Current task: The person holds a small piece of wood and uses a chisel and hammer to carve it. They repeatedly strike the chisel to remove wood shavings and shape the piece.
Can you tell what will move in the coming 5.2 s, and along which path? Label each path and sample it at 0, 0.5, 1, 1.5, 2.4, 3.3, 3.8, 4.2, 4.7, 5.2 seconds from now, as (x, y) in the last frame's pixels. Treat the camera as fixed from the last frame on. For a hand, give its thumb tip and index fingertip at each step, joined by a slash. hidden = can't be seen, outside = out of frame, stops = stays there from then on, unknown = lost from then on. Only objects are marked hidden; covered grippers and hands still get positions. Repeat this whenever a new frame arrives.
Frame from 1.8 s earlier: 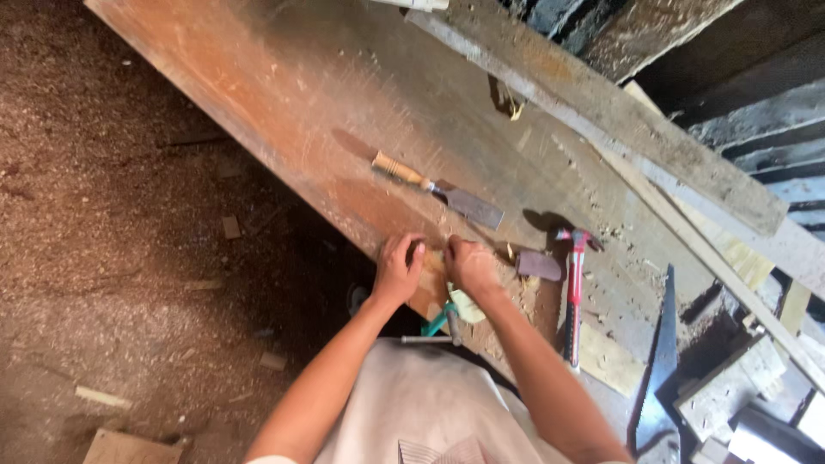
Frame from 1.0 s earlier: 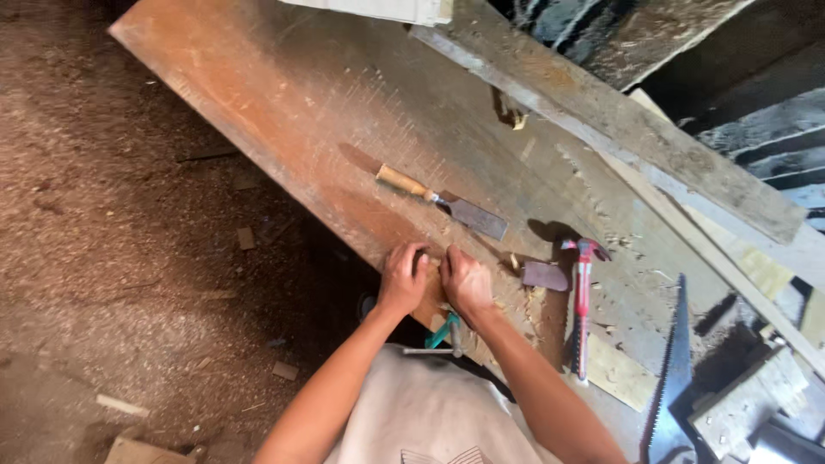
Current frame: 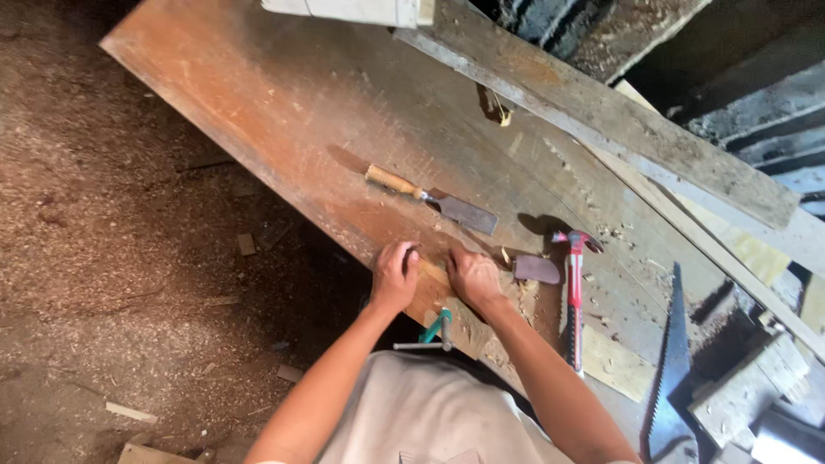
wood-handled chisel: (429, 200) (429, 200) (429, 200) (429, 200) (429, 200) (429, 200) (429, 200) (428, 221) (448, 227) (423, 239)
curled pale yellow sandpaper: hidden hidden hidden (449, 253) (474, 189) stops
left hand: (414, 254)/(415, 245) (415, 255)/(415, 247) (412, 256)/(414, 250) (412, 256)/(414, 250) (417, 264)/(412, 250) (411, 259)/(409, 247) (393, 195)/(376, 162) (397, 222)/(387, 205) (428, 246)/(440, 217) (444, 244)/(441, 251)
right hand: (448, 258)/(456, 258) (451, 265)/(457, 262) (446, 269)/(452, 265) (466, 199)/(471, 210) (465, 288)/(469, 278) (460, 296)/(464, 292) (471, 285)/(473, 285) (488, 284)/(497, 272) (453, 300)/(464, 295) (456, 300)/(465, 296)

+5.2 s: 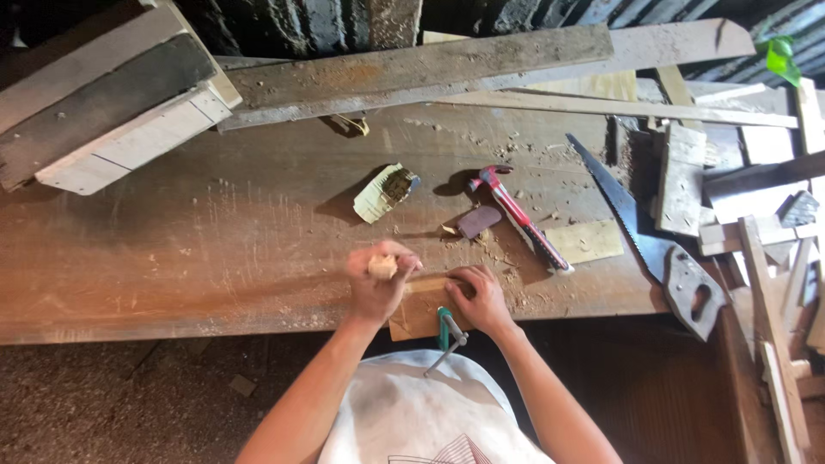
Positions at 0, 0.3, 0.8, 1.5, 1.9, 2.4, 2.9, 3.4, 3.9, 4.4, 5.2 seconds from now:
wood-handled chisel: (391, 269) (388, 281) (394, 282) (409, 280) (440, 276) (441, 275) (444, 273) (445, 270) (443, 271) (447, 279) (447, 281)
red claw hammer: (514, 211) (514, 211) (514, 211) (514, 211) (514, 211) (514, 211) (518, 211) (528, 219) (559, 277) (563, 276) (612, 278)
left hand: (412, 260)/(411, 265) (406, 264)/(398, 282) (424, 265)/(415, 284) (439, 261)/(430, 280) (481, 272)/(450, 288) (474, 263)/(445, 286) (476, 261)/(450, 287) (476, 260)/(451, 285) (474, 265)/(465, 280) (476, 271)/(466, 288) (478, 272)/(454, 293)
right hand: (447, 284)/(450, 274) (450, 284)/(453, 274) (450, 284)/(453, 273) (450, 285)/(453, 275) (456, 289)/(456, 275) (494, 258)/(498, 240) (528, 236)/(543, 226) (542, 267)/(538, 258) (602, 313)/(598, 291) (607, 310)/(607, 293) (614, 320)/(618, 297)

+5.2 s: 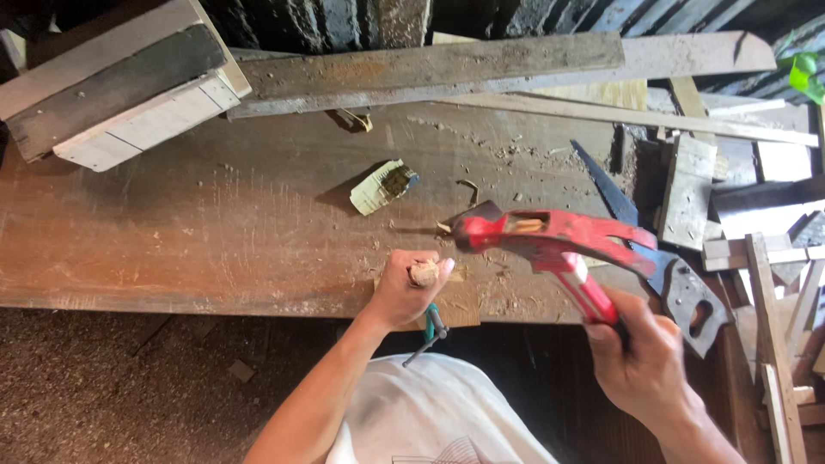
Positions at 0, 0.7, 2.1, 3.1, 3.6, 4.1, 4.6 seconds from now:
wood-handled chisel: (424, 275) (418, 277) (420, 281) (424, 272) (386, 266) (421, 275) (415, 279)
red claw hammer: (574, 276) (498, 295) (534, 278) (545, 271) (518, 274) (533, 267) (486, 300)
left hand: (452, 266)/(429, 285) (443, 280)/(438, 282) (445, 276)/(439, 282) (454, 265)/(421, 287) (420, 254)/(397, 283) (450, 269)/(423, 290) (445, 280)/(450, 281)
right hand: (577, 320)/(582, 296) (543, 330)/(549, 301) (566, 322)/(573, 294) (574, 309)/(577, 292) (552, 313)/(554, 296) (576, 308)/(577, 289) (555, 335)/(561, 305)

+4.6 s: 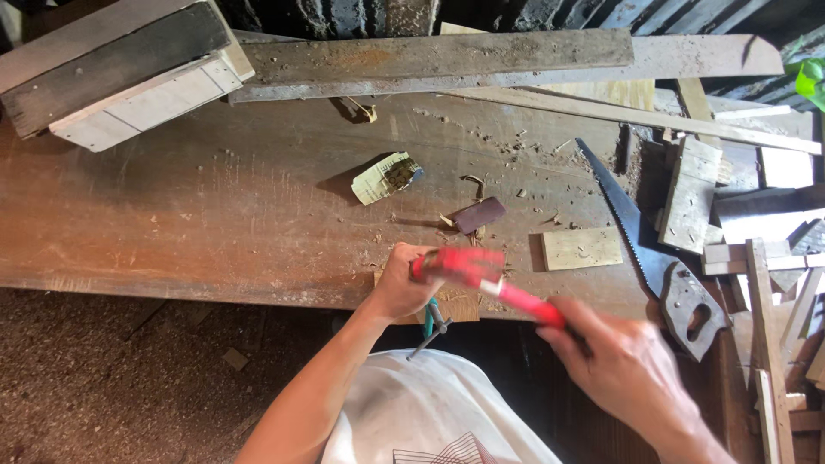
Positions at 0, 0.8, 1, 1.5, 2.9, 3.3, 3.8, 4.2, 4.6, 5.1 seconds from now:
wood-handled chisel: (420, 272) (429, 277) (424, 267) (376, 258) (413, 273) (418, 270) (383, 264) (393, 260) (403, 260) (405, 261)
red claw hammer: (503, 291) (568, 310) (539, 288) (521, 280) (506, 296) (509, 297) (537, 279) (526, 278) (527, 276) (520, 278)
left hand: (451, 274)/(456, 275) (456, 271)/(431, 284) (453, 266)/(437, 281) (398, 248)/(385, 274) (451, 275)/(444, 282) (450, 278)/(452, 278) (408, 249)/(394, 276) (420, 246)/(401, 275) (435, 250)/(416, 275) (435, 257)/(415, 275)
right hand: (561, 332)/(569, 303) (570, 334)/(591, 304) (562, 331)/(579, 315) (555, 314)/(564, 300) (557, 332)/(572, 324) (548, 343)/(566, 329) (565, 327)/(570, 321) (556, 324)/(559, 317) (554, 322)/(558, 315) (549, 325)/(555, 318)

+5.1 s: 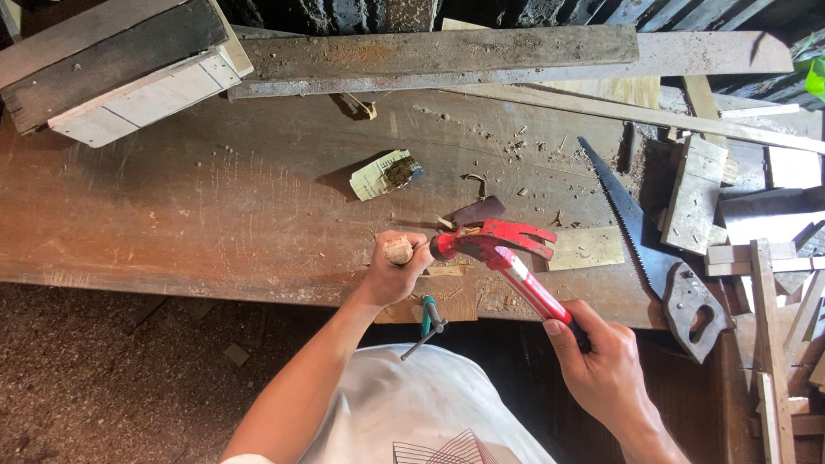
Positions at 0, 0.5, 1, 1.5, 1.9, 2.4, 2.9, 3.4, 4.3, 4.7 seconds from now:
wood-handled chisel: (402, 255) (403, 259) (407, 259) (406, 253) (412, 257) (435, 256) (437, 252) (443, 261) (439, 254) (431, 258)
red claw hammer: (518, 273) (517, 273) (516, 274) (516, 271) (515, 272) (538, 263) (530, 261) (532, 265) (577, 288) (509, 291)
left hand: (432, 252)/(412, 269) (432, 257)/(412, 272) (440, 252)/(433, 270) (434, 249)/(417, 268) (443, 254)/(446, 264) (466, 249)/(454, 267) (469, 246)/(456, 264) (472, 257)/(456, 274) (466, 252)/(454, 268) (459, 263)/(463, 265)
right hand: (547, 320)/(553, 314) (546, 320)/(551, 314) (547, 320)/(552, 314) (547, 319)/(552, 314) (545, 317)/(550, 312) (567, 308)/(571, 299) (561, 307)/(566, 300) (567, 310)/(573, 302) (595, 323)/(600, 309) (559, 341)/(579, 329)

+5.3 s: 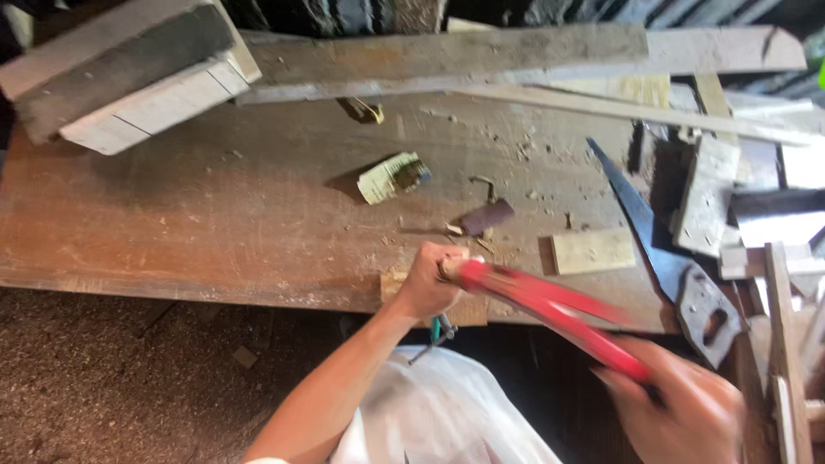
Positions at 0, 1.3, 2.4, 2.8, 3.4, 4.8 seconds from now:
red claw hammer: (561, 322) (541, 292) (577, 272) (569, 273) (555, 293) (658, 271)
left hand: (477, 278)/(463, 284) (486, 271)/(473, 278) (494, 283)/(475, 287) (486, 264)/(462, 280) (485, 274)/(483, 273) (487, 263)/(456, 281)
right hand: (588, 354)/(609, 335) (587, 347)/(615, 340) (587, 326)/(582, 336) (580, 325)/(579, 335) (592, 342)/(619, 332) (655, 333)/(666, 327)

